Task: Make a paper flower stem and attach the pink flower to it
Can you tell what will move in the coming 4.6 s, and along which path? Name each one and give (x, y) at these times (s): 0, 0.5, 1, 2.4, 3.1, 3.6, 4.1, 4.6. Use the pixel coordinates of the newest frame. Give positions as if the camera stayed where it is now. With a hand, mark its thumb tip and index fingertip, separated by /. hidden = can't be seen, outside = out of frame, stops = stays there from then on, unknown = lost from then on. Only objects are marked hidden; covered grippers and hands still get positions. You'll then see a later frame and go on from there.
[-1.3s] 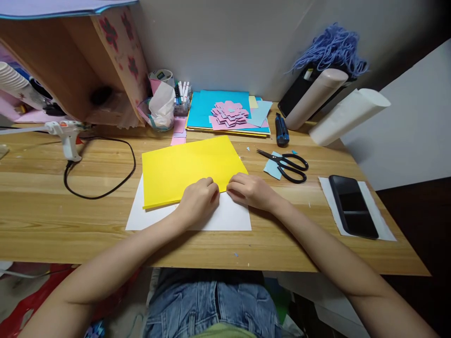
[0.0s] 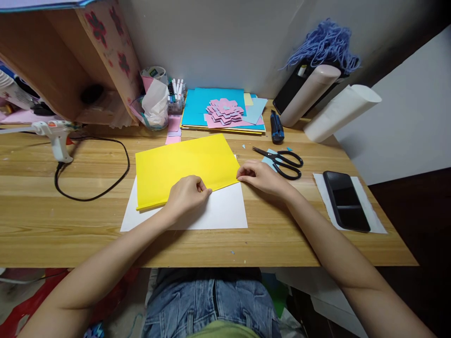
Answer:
right hand: (238, 178)/(238, 179) (240, 184)/(238, 191) (238, 185)/(231, 184) (233, 182)/(235, 182) (247, 174)/(251, 176) (228, 187)/(224, 189) (229, 186)/(228, 191) (227, 184)/(226, 187)

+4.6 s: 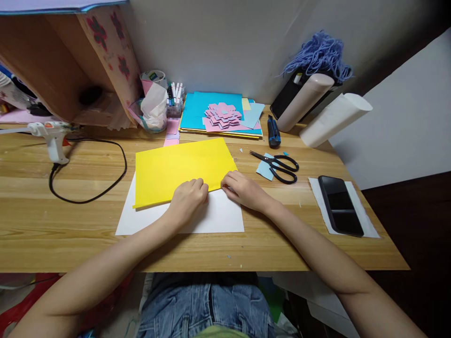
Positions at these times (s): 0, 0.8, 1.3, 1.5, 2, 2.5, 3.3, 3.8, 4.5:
left hand: (199, 193)/(200, 197) (192, 194)/(193, 200) (175, 200)/(174, 202) (168, 202)/(167, 204) (164, 205)/(163, 206) (157, 196)/(159, 197) (184, 196)/(182, 197) (195, 195)/(194, 197) (184, 202)/(183, 204)

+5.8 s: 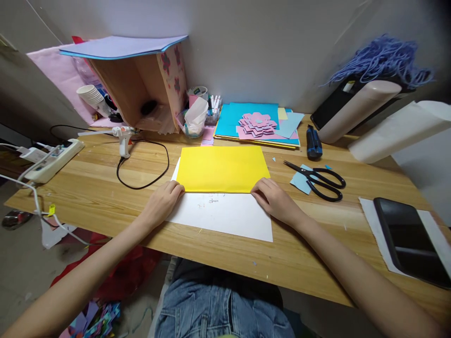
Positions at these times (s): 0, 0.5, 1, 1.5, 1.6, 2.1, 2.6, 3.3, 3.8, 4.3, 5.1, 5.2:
left hand: (182, 194)/(183, 194) (192, 194)/(192, 192) (201, 183)/(212, 182) (219, 190)/(216, 190) (219, 189)/(216, 190) (221, 188)/(220, 189) (223, 192)/(223, 192) (222, 193)/(221, 194) (224, 196)/(224, 198) (225, 201)/(225, 204) (224, 200)/(221, 201) (223, 200)/(218, 201)
right hand: (254, 194)/(254, 196) (256, 192)/(252, 193) (260, 189)/(255, 187) (258, 187)/(254, 189) (256, 191)/(252, 189) (256, 190)/(254, 192) (255, 190)/(253, 193) (252, 194)/(249, 194) (250, 196)/(249, 196) (251, 202)/(250, 202) stops

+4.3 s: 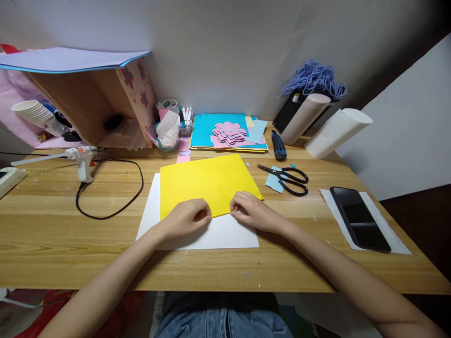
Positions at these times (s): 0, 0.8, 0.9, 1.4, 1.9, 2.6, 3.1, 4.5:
yellow paper sheet: (208, 186) (208, 186) (208, 186) (207, 186) (208, 185) (207, 186) (209, 185) (223, 174)
left hand: (208, 216)/(208, 219) (207, 215)/(204, 217) (207, 215)/(201, 217) (207, 215)/(200, 216) (207, 214)/(200, 216) (205, 214)/(200, 217) (205, 216)/(199, 217) (188, 205)/(193, 207)
right hand: (234, 211)/(233, 212) (231, 211)/(233, 213) (231, 211)/(235, 211) (248, 207)/(253, 205) (260, 201)/(264, 199) (250, 186)/(251, 189) (246, 179)/(242, 177) (229, 201)/(227, 202)

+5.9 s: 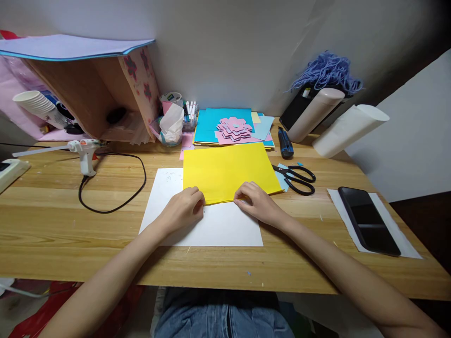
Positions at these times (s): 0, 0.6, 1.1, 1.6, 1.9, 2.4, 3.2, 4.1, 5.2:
yellow paper sheet: (228, 173) (232, 177) (233, 179) (235, 178) (235, 180) (236, 178) (235, 177) (233, 179) (230, 178)
left hand: (198, 206)/(202, 207) (201, 211)/(200, 217) (204, 216)/(209, 214) (231, 229)/(243, 210) (231, 231)/(242, 212) (237, 232)/(245, 212) (261, 208)/(257, 212) (258, 206)/(249, 208) (214, 206)/(207, 210)
right hand: (238, 200)/(238, 201) (223, 211)/(218, 214) (261, 213)/(249, 211) (251, 216)/(241, 213) (263, 213)/(254, 208) (283, 221)/(273, 217) (286, 209)/(283, 209) (285, 199)/(291, 203) (251, 209)/(252, 210)

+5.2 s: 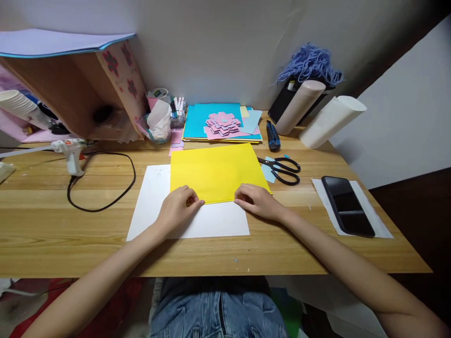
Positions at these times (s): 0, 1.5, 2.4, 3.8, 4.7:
left hand: (202, 200)/(195, 205) (183, 206)/(184, 208) (168, 205)/(164, 203) (199, 201)/(194, 206) (214, 203)/(209, 203)
right hand: (237, 201)/(239, 202) (234, 200)/(236, 201) (231, 198)/(240, 197) (225, 197)/(227, 201) (224, 199)/(231, 199)

